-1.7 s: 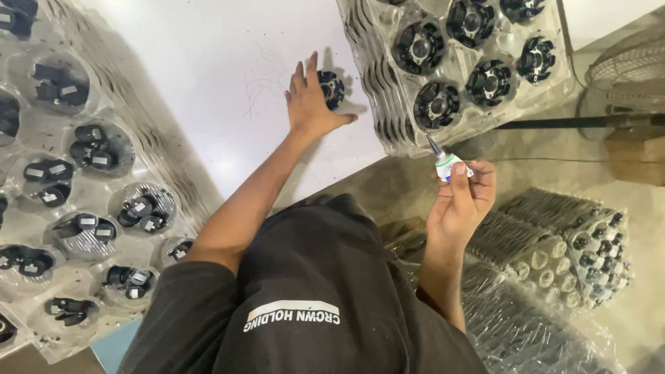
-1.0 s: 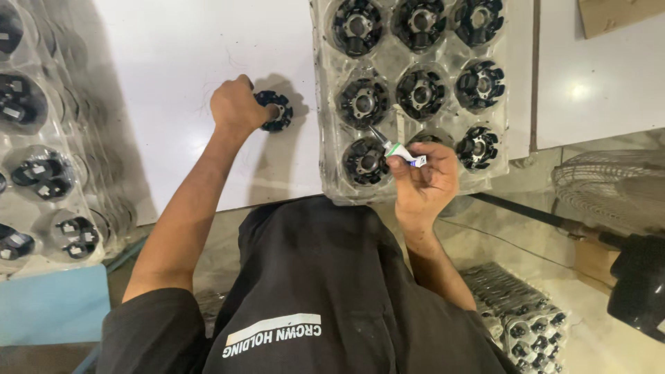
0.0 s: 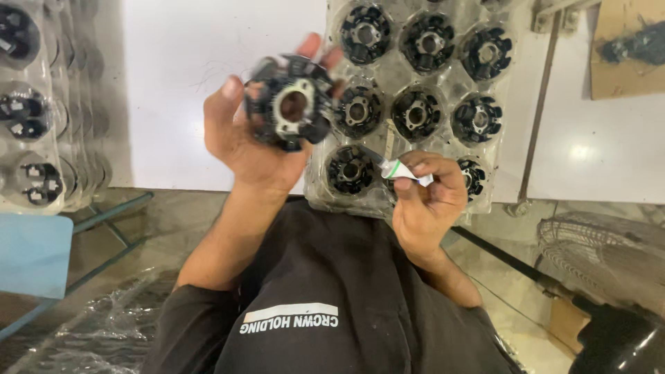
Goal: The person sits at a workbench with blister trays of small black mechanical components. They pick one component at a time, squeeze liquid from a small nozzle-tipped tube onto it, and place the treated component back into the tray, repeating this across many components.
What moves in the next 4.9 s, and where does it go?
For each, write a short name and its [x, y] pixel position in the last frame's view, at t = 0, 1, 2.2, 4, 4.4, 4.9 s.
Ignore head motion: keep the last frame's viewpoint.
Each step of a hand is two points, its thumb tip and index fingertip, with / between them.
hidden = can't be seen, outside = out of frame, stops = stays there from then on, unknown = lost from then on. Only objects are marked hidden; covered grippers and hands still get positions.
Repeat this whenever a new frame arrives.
small white glue tube with nozzle: [396, 170] [409, 205] [425, 214] [457, 179] [435, 155] [422, 153]
black round stator with metal hub: [292, 104] [356, 151] [365, 158] hidden hidden hidden
black round stator with metal hub: [267, 102] [267, 102] [267, 102] [267, 102] [271, 99] [292, 121]
left hand: [230, 86]/[292, 56] [352, 157]/[373, 129] [325, 136]/[363, 135] unknown
right hand: [396, 178]/[420, 173] [406, 202]/[436, 211] [420, 213]/[454, 224] [457, 179]/[478, 181] [427, 158]/[458, 153] [424, 157]/[441, 146]

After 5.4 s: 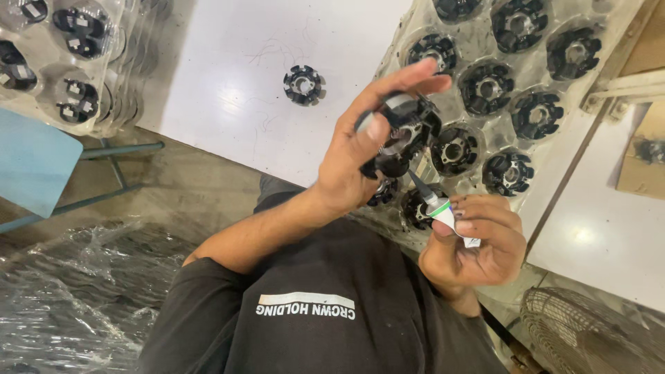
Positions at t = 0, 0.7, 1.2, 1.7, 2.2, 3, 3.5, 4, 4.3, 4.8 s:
small white glue tube with nozzle: [441, 211] [435, 223] [435, 227] [447, 232] [445, 235] [454, 240] [435, 249] [447, 212] [437, 194] [430, 172]
black round stator with metal hub: [400, 134] [406, 159] [404, 155] [402, 161] [402, 165] [427, 60] hidden hidden hidden hidden
left hand: [371, 128]/[420, 86] [404, 170]/[430, 144] [398, 160]/[423, 137] [368, 130]/[412, 130] [373, 134]/[412, 138] [409, 19]/[430, 30] unknown
right hand: [435, 217]/[468, 224] [433, 218]/[458, 235] [431, 224]/[456, 237] [442, 229]/[474, 245] [440, 233]/[466, 246] [448, 239]/[472, 250] [431, 247]/[447, 257] [439, 214]/[456, 223] [441, 197]/[455, 194] [429, 178]/[446, 172]

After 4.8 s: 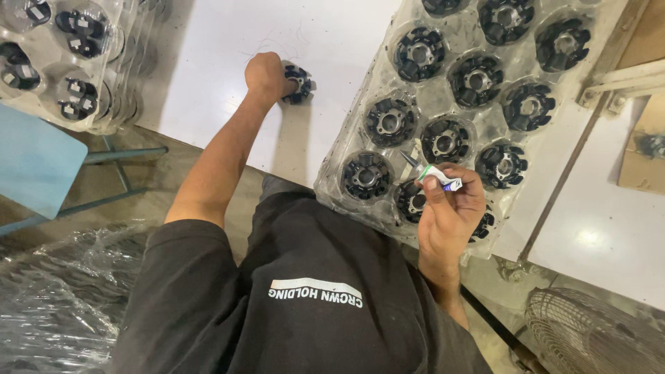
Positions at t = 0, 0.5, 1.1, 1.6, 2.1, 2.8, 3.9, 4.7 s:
small white glue tube with nozzle: [432, 176] [423, 169] [426, 193] [417, 204] [417, 203] [456, 203] [426, 225] [430, 232]
black round stator with metal hub: [295, 84] [284, 77] [348, 119] [371, 140] [375, 133] [377, 107] [392, 151] [395, 142]
left hand: [299, 86]/[280, 78] [290, 73]/[284, 61] [322, 92]/[365, 80] [345, 110]/[392, 103] [347, 106]/[392, 101] [336, 85]/[394, 66] [391, 177]/[435, 125] [392, 140]/[427, 113]
right hand: [432, 182]/[450, 175] [422, 171]/[439, 163] [420, 197]/[452, 204] [418, 198]/[437, 218] [411, 202]/[439, 215] [435, 205]/[480, 211] [423, 225]/[444, 232] [426, 231]/[447, 239]

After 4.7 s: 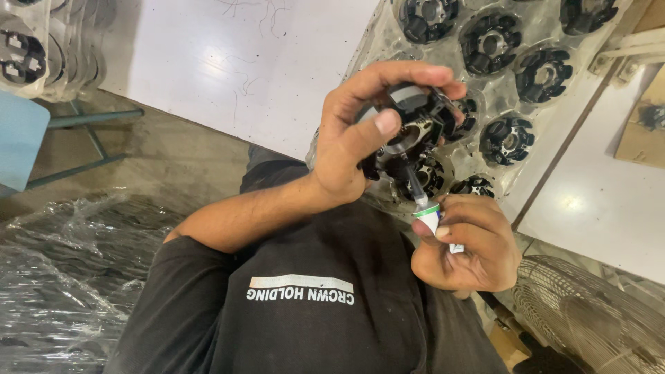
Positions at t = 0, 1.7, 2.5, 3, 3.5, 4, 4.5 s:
small white glue tube with nozzle: [428, 216] [427, 212] [245, 182] [14, 171] outside outside outside
left hand: [394, 120]/[435, 87] outside [156, 105]/[154, 100] [15, 145]/[13, 138] outside outside outside
right hand: [424, 215]/[446, 226] [419, 210]/[442, 217] [245, 186]/[258, 177] [14, 172]/[27, 160] outside outside outside

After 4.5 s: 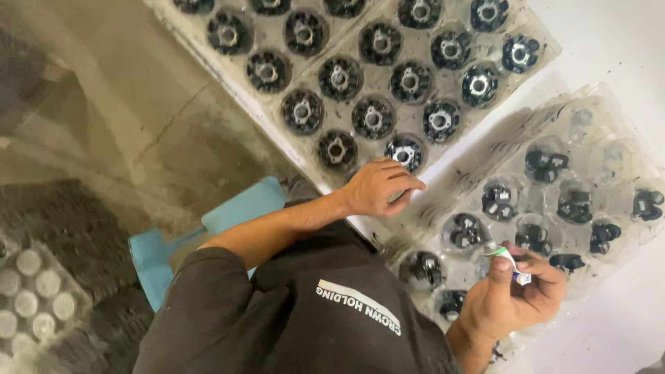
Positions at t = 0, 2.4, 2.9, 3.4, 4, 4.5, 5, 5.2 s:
small white glue tube with nozzle: [503, 258] [276, 171] [282, 105] [281, 118] [285, 127] [279, 141] [284, 148] [287, 151]
stained white cloth rag: hidden hidden [258, 62] [258, 72] [243, 77] [258, 90] [262, 99] [266, 103]
right hand: [499, 255]/[517, 268] [275, 170]/[288, 173] [282, 107]/[295, 110] [280, 117]/[292, 123] [286, 129]/[293, 128] [269, 147]/[276, 144] [276, 152]/[275, 150] [279, 152]/[276, 155]

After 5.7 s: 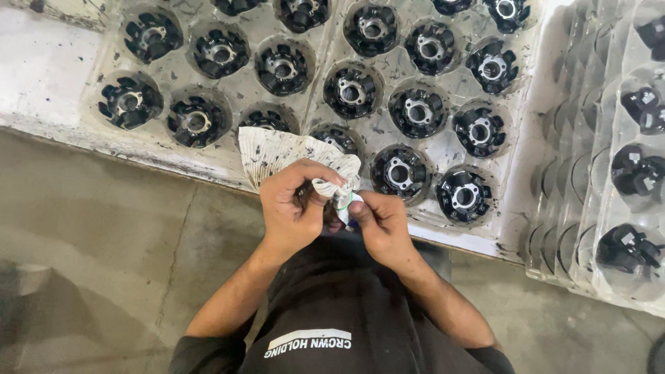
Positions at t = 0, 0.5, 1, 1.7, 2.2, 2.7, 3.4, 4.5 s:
small white glue tube with nozzle: [349, 206] [345, 215] [336, 234] [352, 272] [355, 286] [351, 291] [343, 295] [349, 281]
stained white cloth rag: [303, 164] [305, 171] [307, 178] [324, 216] [334, 256] [335, 260] [340, 268] [345, 262]
left hand: [328, 180]/[333, 179] [327, 190]/[331, 192] [317, 202]/[320, 206] [336, 253]/[343, 255] [339, 271]/[346, 274] [329, 271]/[340, 272] [321, 269]/[325, 259] [335, 267]/[336, 264]
right hand: [349, 203]/[340, 215] [334, 226]/[334, 229] [356, 250]/[347, 236] [347, 292]/[350, 283] [356, 286]/[351, 295] [367, 307]/[365, 304] [363, 314]/[363, 308] [353, 292]/[368, 283]

